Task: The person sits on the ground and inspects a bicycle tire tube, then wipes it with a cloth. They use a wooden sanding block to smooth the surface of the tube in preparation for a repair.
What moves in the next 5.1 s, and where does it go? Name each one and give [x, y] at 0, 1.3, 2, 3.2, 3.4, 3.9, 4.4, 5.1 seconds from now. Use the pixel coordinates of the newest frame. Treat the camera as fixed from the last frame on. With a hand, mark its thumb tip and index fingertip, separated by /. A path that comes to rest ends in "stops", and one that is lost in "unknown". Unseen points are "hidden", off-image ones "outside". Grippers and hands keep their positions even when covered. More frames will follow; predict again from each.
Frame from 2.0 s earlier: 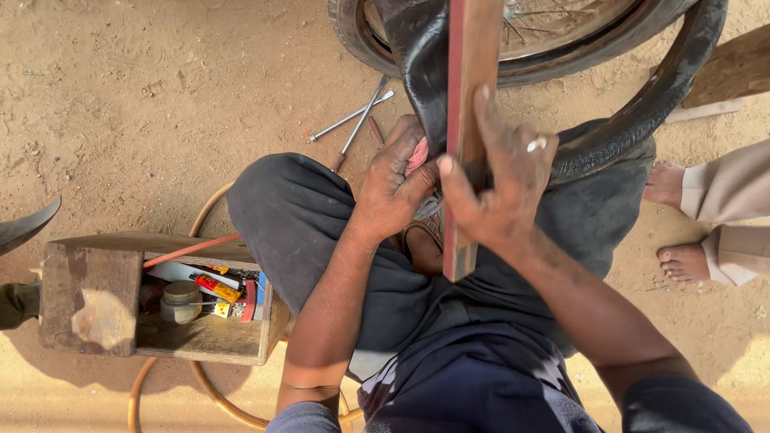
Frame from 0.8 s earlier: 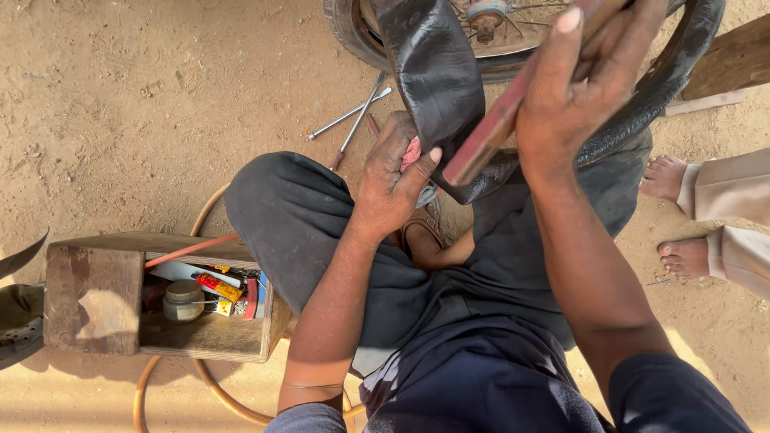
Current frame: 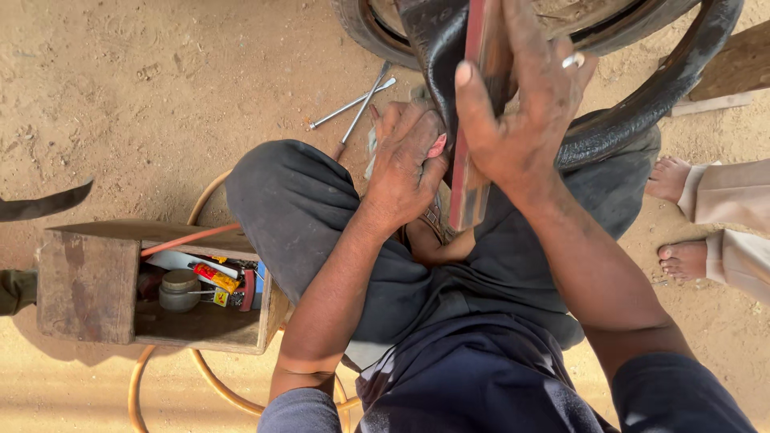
wooden sanding block with red edge: [484, 72] [507, 99] [475, 85] [536, 67] [468, 99] [475, 109] [463, 106] [511, 49]
black rubber inner tube: [443, 63] [449, 77] [442, 62] [455, 79] [437, 66] [443, 72] [434, 73] [452, 80]
pink and pale green cloth: [437, 146] [415, 138] [433, 136] [423, 140] [433, 143] [438, 147] [429, 143] [422, 139]
left hand: [438, 154]/[440, 127] [430, 142]/[432, 112] [434, 155]/[440, 124] [433, 151]/[434, 114] [432, 155]/[434, 111] [435, 157]/[441, 111] [430, 155]/[437, 107] [432, 149]/[435, 118]
right hand: [468, 80]/[527, 18] [483, 125]/[552, 58] [463, 112]/[516, 49] [522, 77]/[588, 9] [445, 144]/[490, 77] [476, 86]/[538, 10] [446, 133]/[491, 65] [513, 28]/outside

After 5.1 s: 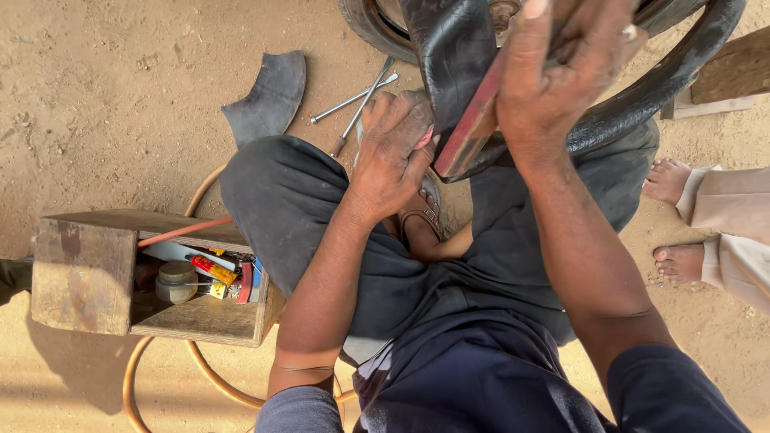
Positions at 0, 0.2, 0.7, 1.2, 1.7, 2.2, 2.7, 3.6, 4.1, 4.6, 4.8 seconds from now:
wooden sanding block with red edge: [517, 48] [481, 114] [469, 124] [468, 120] [465, 112] [472, 97] [468, 87] [464, 110] [463, 95] [467, 96] [505, 53]
black rubber inner tube: [457, 78] [440, 72] [433, 79] [434, 84] [432, 82] [437, 80] [434, 78] [432, 78] [433, 69] [437, 72] [451, 78]
right hand: [520, 27]/outside [477, 126]/[539, 57] [455, 152]/[510, 83] [453, 142]/[505, 75] [448, 137]/[493, 73] [454, 123]/[501, 59] [459, 107]/[505, 44] [445, 154]/[483, 89] [445, 148]/[484, 86] [448, 129]/[492, 67] [498, 37]/outside

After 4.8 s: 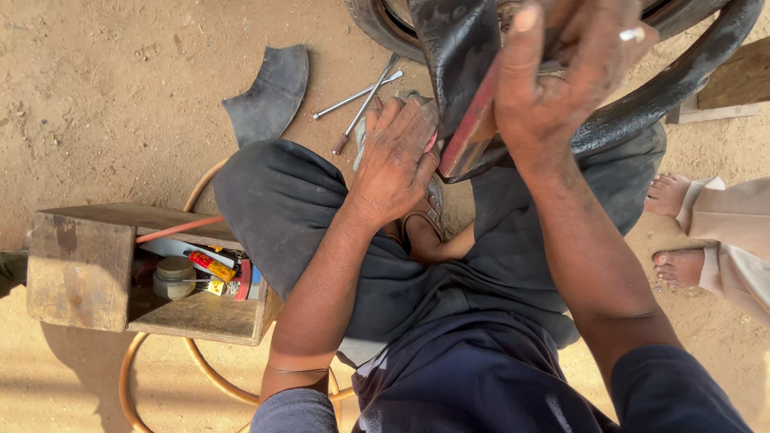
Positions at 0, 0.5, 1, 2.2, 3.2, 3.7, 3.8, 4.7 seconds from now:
wooden sanding block with red edge: [517, 51] [530, 59] [528, 67] [467, 112] [472, 123] [477, 144] [494, 100] [477, 131]
black rubber inner tube: [460, 75] [465, 79] [464, 78] [437, 75] [436, 83] [439, 94] [446, 95] [440, 93]
left hand: [433, 153]/[436, 112] [436, 149]/[439, 109] [433, 147]/[437, 113] [433, 154]/[436, 113] [439, 156]/[438, 125] [446, 156]/[450, 121] stops
right hand: [511, 35]/outside [521, 45]/outside [509, 53]/[580, 2] [449, 133]/[496, 74] [461, 131]/[514, 72] [459, 166]/[514, 108] [480, 97]/[536, 36] [459, 152]/[504, 93]

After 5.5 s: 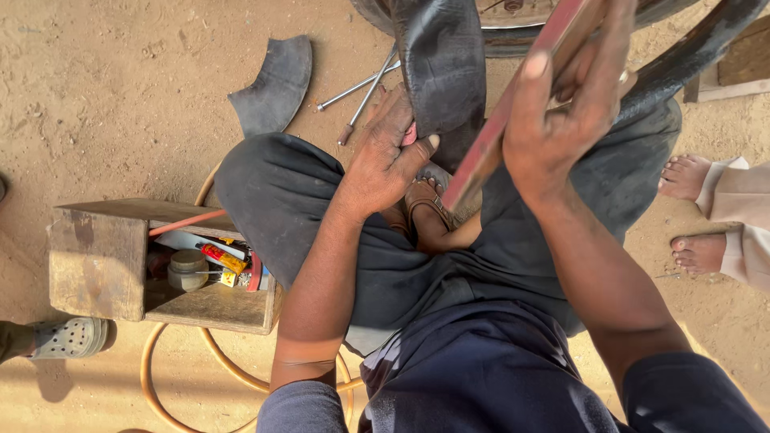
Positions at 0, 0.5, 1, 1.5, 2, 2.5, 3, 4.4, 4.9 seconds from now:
wooden sanding block with red edge: [529, 87] [534, 79] [517, 102] [509, 109] [509, 109] [506, 113] [497, 112] [535, 98] [497, 104]
left hand: [436, 145]/[438, 97] [435, 142]/[434, 98] [436, 145]/[445, 108] [438, 144]/[444, 113] [436, 143]/[439, 108] [442, 141]/[443, 104] [435, 142]/[436, 105] [443, 137]/[441, 103] [430, 128]/[432, 102]
right hand: [506, 80]/[576, 18] [532, 73]/[598, 14] [503, 97]/[575, 32] [493, 108]/[563, 48] [518, 78]/[591, 23] [502, 105]/[567, 49] [495, 111]/[557, 51] [526, 82]/[585, 29] [500, 88]/[569, 23]

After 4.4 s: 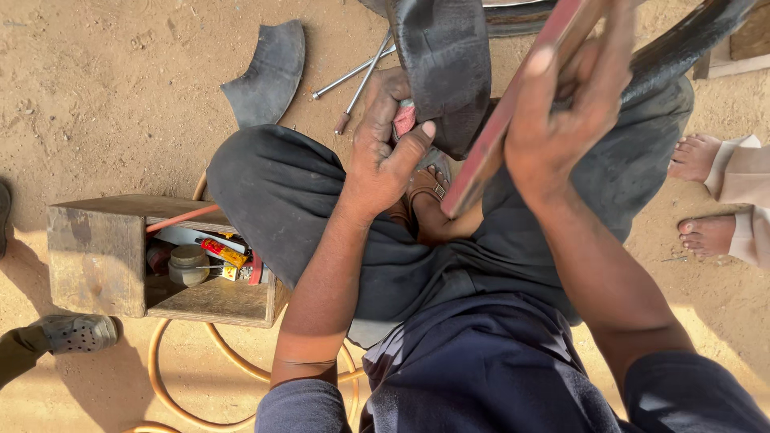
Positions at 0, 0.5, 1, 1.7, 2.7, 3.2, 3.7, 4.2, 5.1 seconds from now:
wooden sanding block with red edge: [529, 84] [490, 92] [494, 94] [471, 73] [505, 36] [508, 47] [523, 54] [528, 65] [530, 39]
black rubber inner tube: [450, 72] [437, 69] [447, 70] [437, 62] [452, 58] [452, 59] [451, 63] [448, 65] [440, 70]
left hand: [436, 129]/[433, 93] [423, 120]/[423, 93] [432, 126]/[433, 95] [437, 131]/[432, 105] [431, 124]/[431, 92] [433, 124]/[432, 83] [428, 127]/[431, 76] [423, 135]/[429, 96] [418, 136]/[433, 100]
right hand: [519, 67]/[580, 8] [493, 75]/[563, 2] [490, 92]/[553, 28] [461, 71]/[514, 4] [510, 13]/outside [518, 4]/outside [514, 36]/[550, 0] [516, 53]/outside [519, 19]/outside

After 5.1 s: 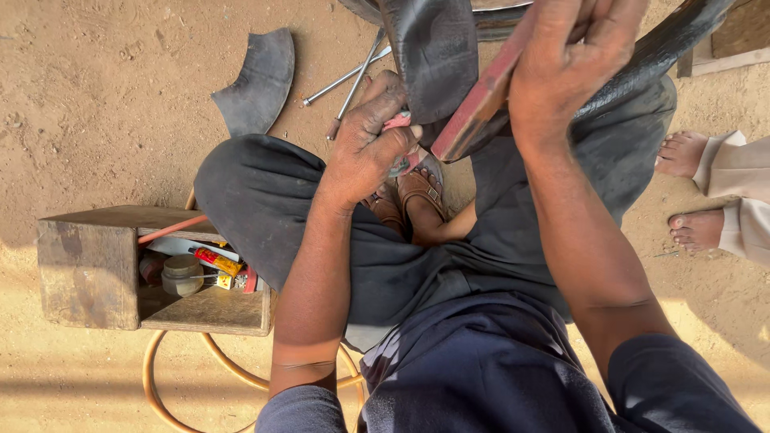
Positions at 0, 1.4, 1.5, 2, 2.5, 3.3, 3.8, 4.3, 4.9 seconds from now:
wooden sanding block with red edge: [529, 38] [482, 48] [512, 71] [507, 79] [509, 80] [462, 62] [471, 48] [473, 38] [516, 34]
black rubber inner tube: [439, 70] [435, 67] [443, 69] [445, 67] [451, 66] [432, 62] [439, 56] [435, 50] [458, 57]
pink and pale green cloth: [398, 123] [406, 122] [398, 118] [397, 116] [401, 118] [413, 125] stops
left hand: [417, 136]/[432, 99] [429, 127]/[427, 110] [425, 122]/[425, 101] [424, 121]/[421, 95] [427, 122]/[423, 94] [431, 128]/[432, 91] [435, 120]/[436, 82] [433, 121]/[435, 89] [437, 131]/[436, 95]
right hand: [518, 18]/outside [476, 42]/outside [481, 70]/[558, 4] [481, 66]/[539, 13] [485, 81]/[559, 12] [454, 51]/[503, 4] [470, 24]/[502, 28] [462, 24]/outside outside

